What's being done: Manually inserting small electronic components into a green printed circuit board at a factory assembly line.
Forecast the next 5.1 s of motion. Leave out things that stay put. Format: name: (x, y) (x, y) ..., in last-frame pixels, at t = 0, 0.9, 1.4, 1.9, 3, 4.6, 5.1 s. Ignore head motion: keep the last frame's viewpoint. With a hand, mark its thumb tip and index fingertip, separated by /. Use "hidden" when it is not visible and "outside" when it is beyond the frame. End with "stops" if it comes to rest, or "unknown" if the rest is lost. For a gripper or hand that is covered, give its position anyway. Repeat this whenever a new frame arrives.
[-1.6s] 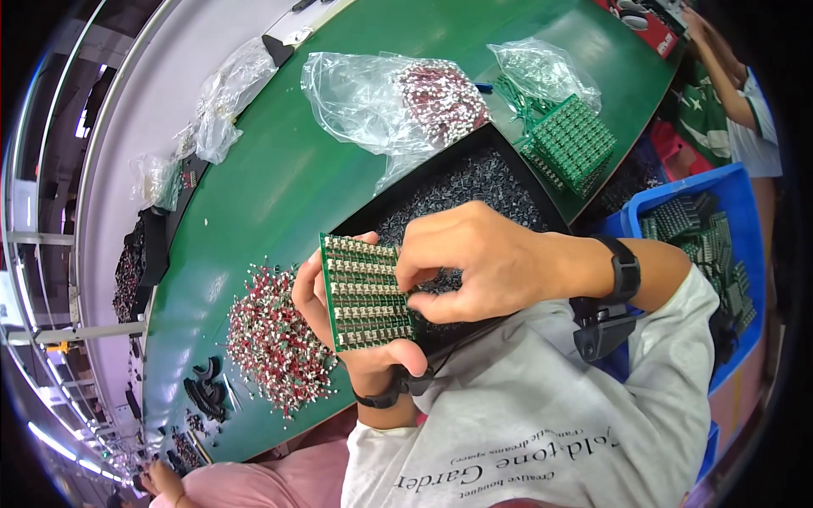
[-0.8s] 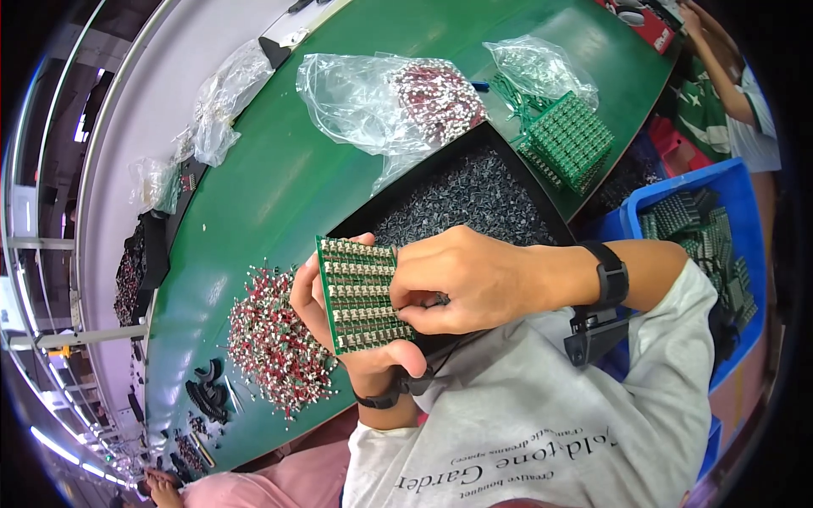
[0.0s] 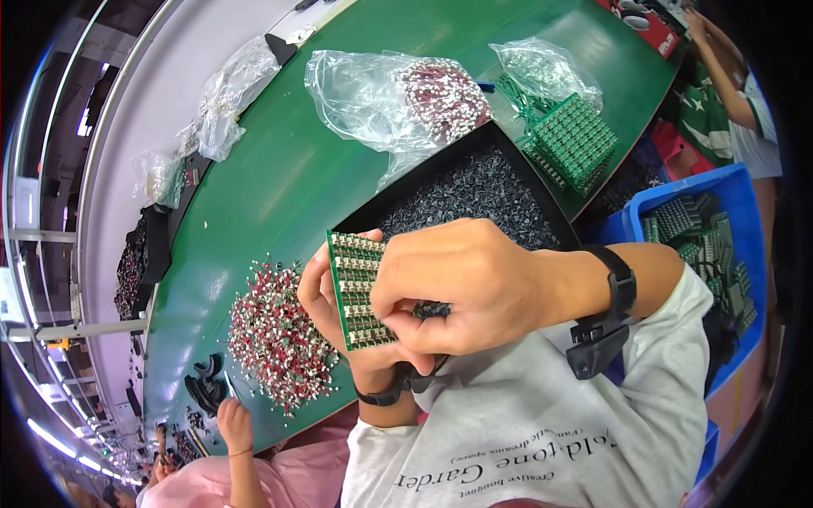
green circuit board panel with white connectors: (362, 290) (363, 287) (365, 289) (364, 295) (357, 303) (557, 293) (595, 117)
left hand: (437, 336)/(316, 251) (444, 357)/(318, 249) (435, 369)/(313, 250) (431, 383)/(300, 256) (417, 366)/(287, 274) (558, 360)/(510, 256) (476, 419)/(479, 366)
right hand: (398, 326)/(389, 317) (403, 337)/(397, 327) (412, 333)/(404, 319) (424, 326)/(414, 308) (427, 318)/(426, 307) (549, 351)/(572, 260) (617, 160)/(592, 90)

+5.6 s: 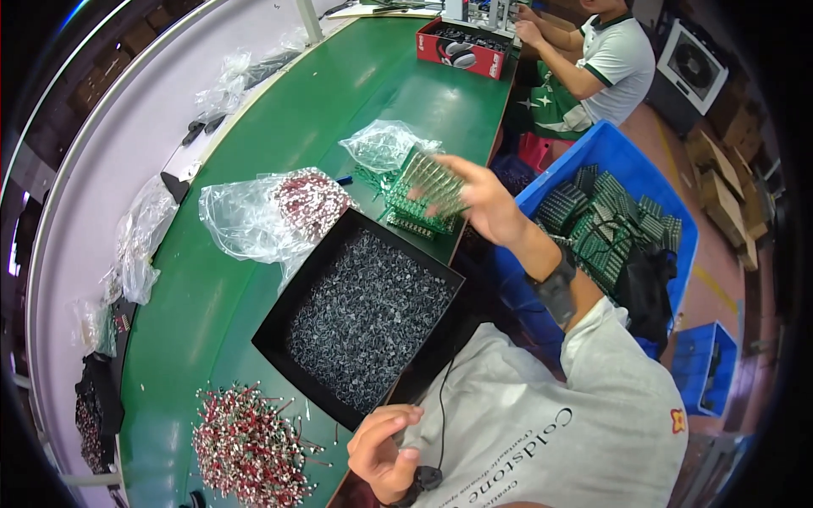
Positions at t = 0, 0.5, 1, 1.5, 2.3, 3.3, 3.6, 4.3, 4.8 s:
green circuit board panel with white connectors: (429, 187) (418, 195) (421, 189) (421, 189) (421, 189) (421, 189) (421, 189) (418, 194) (400, 161)
black box of small dark components: (358, 315) (358, 315) (356, 319) (352, 325) (359, 338) (471, 89) (460, 102) (437, 93) (437, 93)
left hand: (419, 448)/(397, 415) (419, 462)/(401, 419) (326, 442)/(312, 418) (358, 438)/(297, 399) (348, 459)/(290, 410) (396, 441)/(384, 391) (392, 428)/(377, 387) (413, 380)/(411, 370) (387, 408)/(379, 399)
right hand: (457, 196)/(417, 157) (426, 224)/(411, 173) (447, 287)/(433, 261) (465, 325)/(419, 262) (479, 328)/(429, 253) (524, 103)/(520, 102) (502, 105)/(498, 106) (437, 205)/(420, 144) (417, 186)/(392, 118)

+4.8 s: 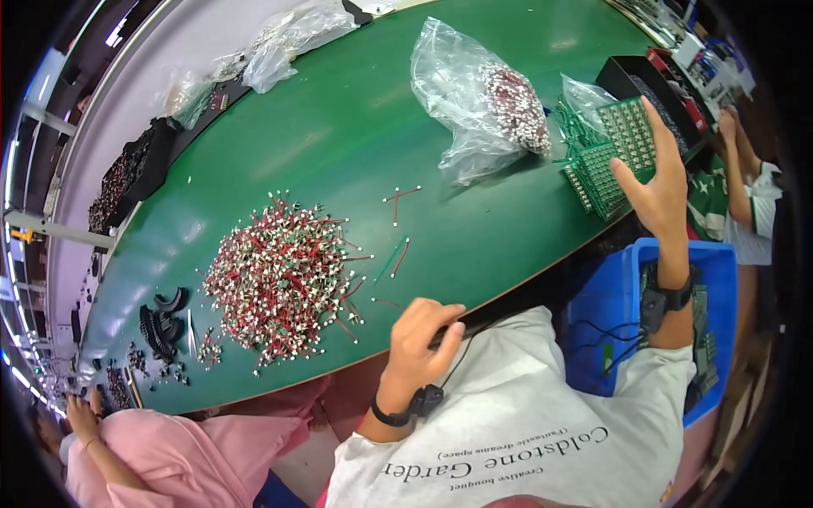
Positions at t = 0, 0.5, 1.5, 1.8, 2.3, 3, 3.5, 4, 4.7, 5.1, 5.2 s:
green circuit board panel with white connectors: (629, 133) (401, 164) (382, 293) (408, 301) (408, 322) (408, 331) (409, 338) (432, 343) (430, 343) (435, 342) (436, 343)
clear bag of red wires with white plugs: (516, 110) (516, 110) (516, 110) (509, 106) (543, 80) (528, 111) (536, 126) (531, 124) (512, 94) (499, 97) (501, 98)
left hand: (457, 323)/(459, 310) (407, 321)/(384, 283) (419, 313)/(373, 232) (441, 319)/(402, 252) (438, 341)/(404, 270) (437, 350)/(404, 277) (439, 357)/(403, 279) (457, 370)/(432, 284) stops
right hand: (622, 162)/(640, 98) (417, 219)/(391, 124) (457, 100)/(463, 60) (490, 63)/(495, 58) outside (518, 106)/(515, 98) (486, 53)/(475, 44) (540, 107)/(549, 102) (520, 33)/(527, 48) (529, 20)/(527, 40) (531, 21)/(529, 41)

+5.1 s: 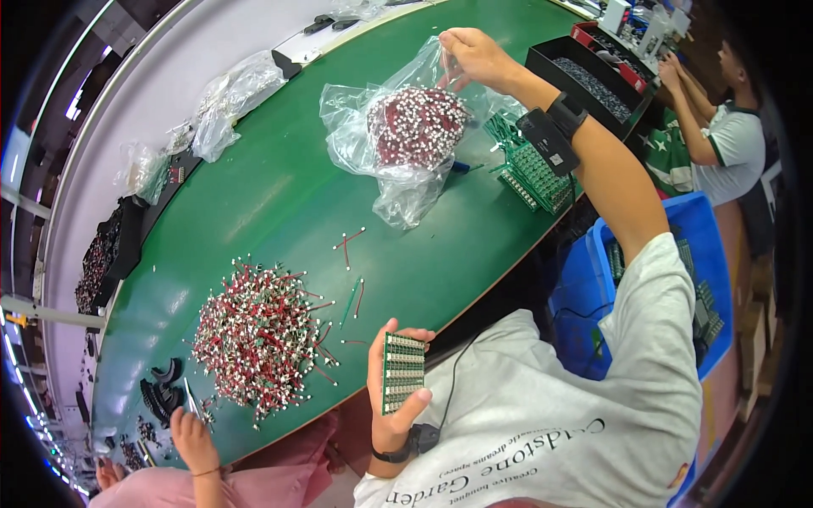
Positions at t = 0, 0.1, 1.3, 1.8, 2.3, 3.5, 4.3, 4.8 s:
green circuit board panel with white connectors: (404, 372) (405, 373) (408, 378) (404, 373) (361, 371) (374, 334) (375, 306) (375, 306)
empty clear plastic bag: (366, 152) (366, 152) (374, 148) (340, 156) (346, 156) (273, 73) (303, 286) (280, 359)
left hand: (428, 390)/(389, 318) (429, 393)/(391, 321) (434, 394)/(393, 324) (427, 390)/(391, 322) (387, 374)/(334, 324) (410, 347)/(337, 303) (367, 342)/(247, 250) (283, 358)/(272, 330)
right hand: (437, 37)/(440, 57) (439, 37)/(442, 57) (377, 136)/(382, 124) (382, 175)/(375, 163) (397, 158)/(390, 151) (318, 29)/(334, 41) (292, 293)/(303, 310) (312, 407)/(262, 373)

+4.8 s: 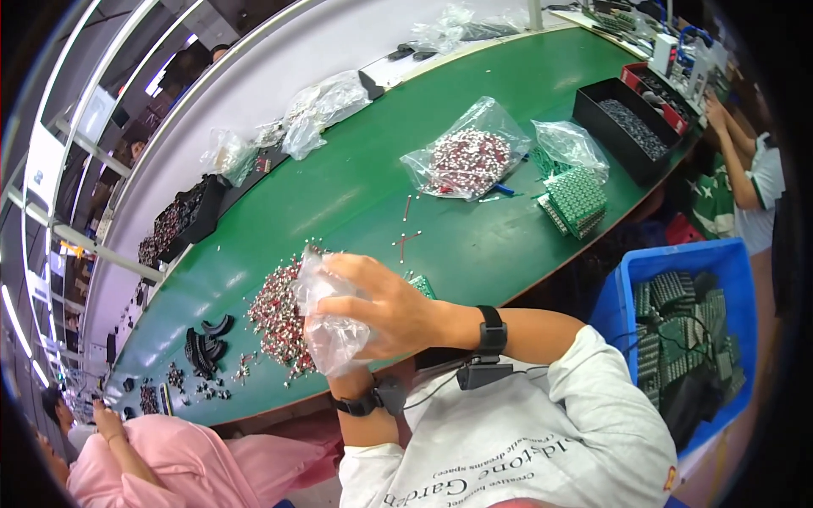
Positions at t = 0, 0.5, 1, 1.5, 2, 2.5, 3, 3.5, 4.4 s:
empty clear plastic bag: (330, 315) (382, 287) (341, 317) (385, 309) (448, 284) hidden hidden hidden hidden
left hand: (331, 320)/(328, 298) (442, 328)/(354, 271) (437, 429)/(421, 375) (380, 324)/(353, 290) (448, 328)/(397, 254) (430, 320)/(429, 285) (336, 281)/(367, 269) (379, 299)/(417, 275) (378, 318)/(390, 318)
right hand: (345, 350)/(318, 303) (378, 277)/(381, 256) (339, 334)/(352, 252) (395, 365)/(366, 327) (455, 216)/(462, 263) (441, 261)/(379, 260) (391, 354)/(373, 285) (396, 286)/(398, 288) (415, 283)/(363, 296)

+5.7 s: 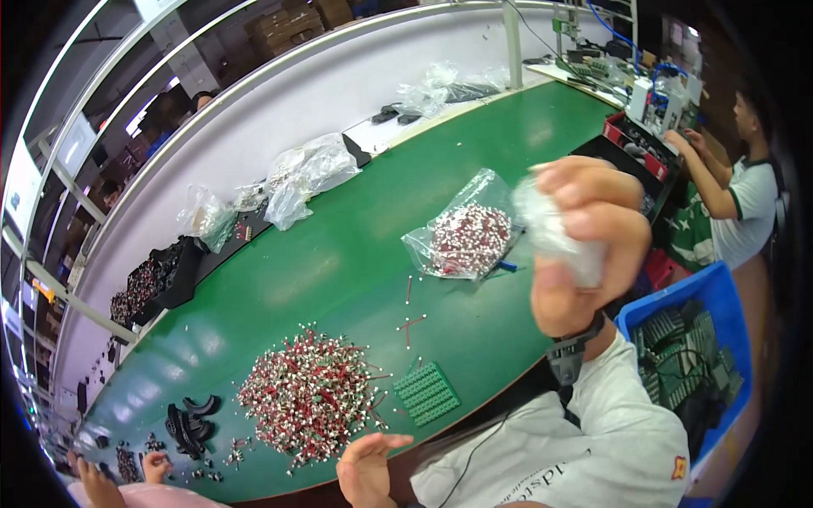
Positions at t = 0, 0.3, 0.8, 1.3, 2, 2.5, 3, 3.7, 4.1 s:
green circuit board panel with white connectors: (426, 394) (426, 394) (426, 394) (426, 394) (422, 393) (377, 396) (416, 418) (346, 455) (347, 449)
empty clear plastic bag: (555, 231) (417, 27) hidden hidden hidden hidden hidden hidden hidden
short red wire with white plugs: (410, 323) (410, 323) (410, 323) (410, 323) (405, 317) (407, 334) (415, 334) (381, 374) (412, 349)
left hand: (337, 466)/(376, 430) (350, 463)/(376, 435) (389, 425)/(378, 408) (436, 417)/(398, 386) (446, 419)/(410, 374) (337, 431)/(366, 370) (429, 425)/(417, 395) (347, 464)/(337, 427) (346, 460)/(336, 423)
right hand: (538, 244)/(562, 216) (449, 53)/(491, 4) (517, 226)/(508, 203) (420, 322)/(412, 315) (418, 312)/(415, 307) (423, 326)/(413, 329) (422, 324)/(421, 325) (418, 381)/(418, 376) (434, 331)/(434, 325)

